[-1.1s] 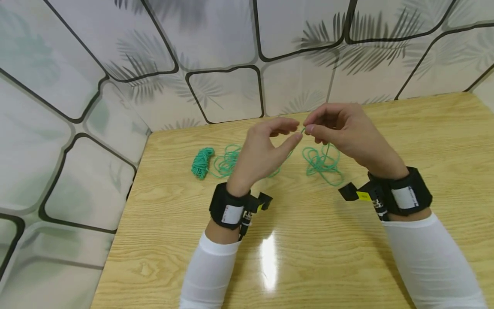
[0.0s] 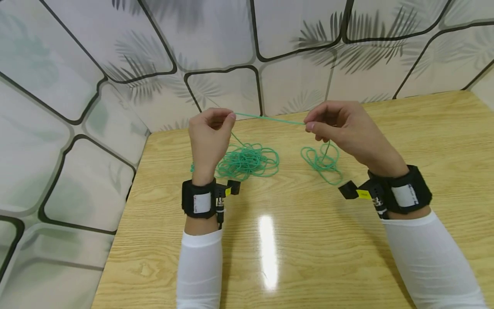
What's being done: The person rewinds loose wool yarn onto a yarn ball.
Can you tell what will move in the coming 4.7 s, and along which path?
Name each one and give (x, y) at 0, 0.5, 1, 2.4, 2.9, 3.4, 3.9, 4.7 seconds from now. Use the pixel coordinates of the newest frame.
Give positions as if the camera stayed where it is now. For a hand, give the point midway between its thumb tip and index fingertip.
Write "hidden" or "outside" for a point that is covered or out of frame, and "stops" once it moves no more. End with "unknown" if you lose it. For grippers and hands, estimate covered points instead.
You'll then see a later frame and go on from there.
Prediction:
left hand: (233, 114) (219, 119) (300, 138) (225, 125) (303, 134) (269, 118) (231, 112) (275, 118)
right hand: (308, 126) (309, 125) (300, 131) (313, 123) (302, 131) (312, 125) (319, 119) (316, 121)

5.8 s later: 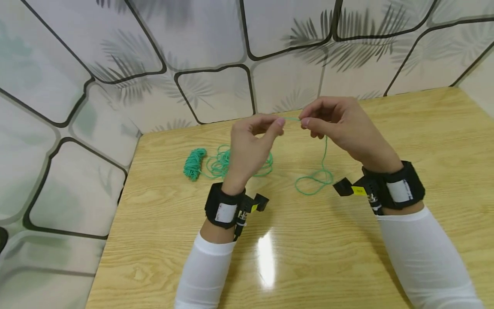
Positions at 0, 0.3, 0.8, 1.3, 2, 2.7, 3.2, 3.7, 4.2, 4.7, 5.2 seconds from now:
green yarn ball: (194, 164) (194, 164) (194, 164) (194, 164) (194, 164) (194, 164) (197, 157) (219, 123) (247, 122) (231, 123) (251, 126)
loose green yarn: (239, 161) (241, 161) (241, 161) (241, 162) (241, 161) (241, 161) (238, 161) (244, 159) (253, 165) (249, 167) (254, 174)
left hand: (281, 121) (222, 108) (238, 112) (271, 122) (222, 122) (237, 134) (200, 151) (228, 110) (268, 114) (252, 101) (276, 112)
right hand: (305, 120) (326, 108) (316, 114) (305, 120) (352, 96) (385, 67) (406, 62) (350, 99) (274, 142) (287, 131) (273, 131)

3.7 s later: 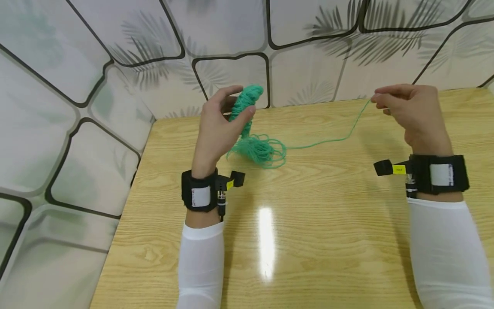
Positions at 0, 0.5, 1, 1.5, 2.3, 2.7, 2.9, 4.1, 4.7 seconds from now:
green yarn ball: (245, 109) (291, 103) (273, 104) (293, 109) (295, 111) (280, 112) (281, 116) (268, 111) (308, 126)
loose green yarn: (259, 151) (271, 156) (267, 158) (272, 165) (272, 160) (276, 160) (277, 159) (278, 161) (285, 165)
left hand: (248, 99) (294, 104) (278, 89) (302, 102) (284, 98) (281, 112) (279, 109) (273, 108) (294, 117)
right hand: (374, 95) (294, 134) (309, 123) (294, 122) (307, 121) (323, 119) (328, 115) (316, 122) (304, 120)

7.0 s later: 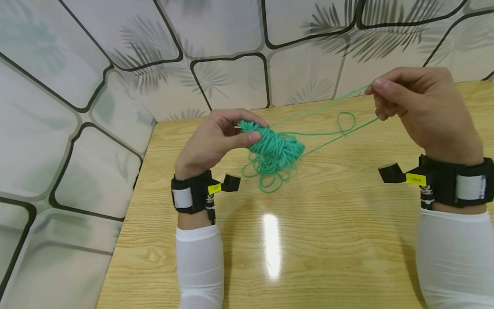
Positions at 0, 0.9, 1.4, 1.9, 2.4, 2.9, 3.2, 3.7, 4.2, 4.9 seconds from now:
green yarn ball: (272, 142) (263, 83) (306, 164) (289, 132) (294, 99) (307, 143) (292, 100) (303, 145) (275, 103) (272, 84)
loose green yarn: (272, 163) (275, 160) (273, 170) (278, 164) (276, 160) (280, 171) (282, 167) (290, 178) (290, 180) (298, 178)
left hand: (261, 131) (250, 100) (292, 145) (295, 126) (281, 103) (301, 141) (283, 111) (297, 142) (280, 106) (262, 98)
right hand: (375, 91) (335, 108) (332, 124) (312, 136) (309, 129) (327, 121) (309, 129) (325, 123) (294, 151) (306, 132)

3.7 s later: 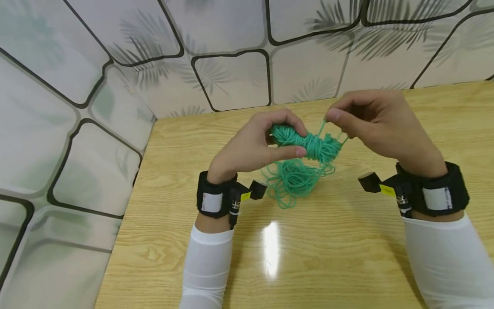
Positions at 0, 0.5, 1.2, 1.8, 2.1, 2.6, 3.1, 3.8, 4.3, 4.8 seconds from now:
green yarn ball: (307, 144) (279, 101) (278, 81) (311, 148) (298, 92) (299, 117) (313, 143) (302, 120) (284, 97) (286, 102)
loose green yarn: (295, 178) (294, 179) (301, 178) (303, 177) (305, 175) (316, 174) (320, 174) (326, 173) (323, 173) (320, 175)
left hand: (301, 141) (284, 104) (267, 96) (299, 140) (286, 109) (297, 120) (311, 137) (305, 129) (297, 105) (298, 102)
right hand: (330, 122) (298, 150) (310, 131) (342, 106) (310, 132) (319, 131) unknown

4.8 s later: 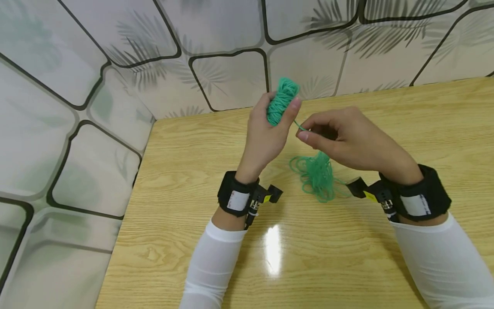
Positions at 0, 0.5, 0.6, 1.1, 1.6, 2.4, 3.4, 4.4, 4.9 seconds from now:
green yarn ball: (283, 101) (311, 144) (315, 148) (294, 101) (297, 124) (291, 99) (319, 146) (261, 96) (262, 97)
left hand: (295, 101) (302, 137) (311, 143) (302, 98) (303, 123) (300, 97) (323, 151) (263, 86) (262, 91)
right hand: (302, 139) (314, 134) (317, 129) (308, 128) (312, 128) (309, 125) (320, 123) (298, 141) (319, 120)

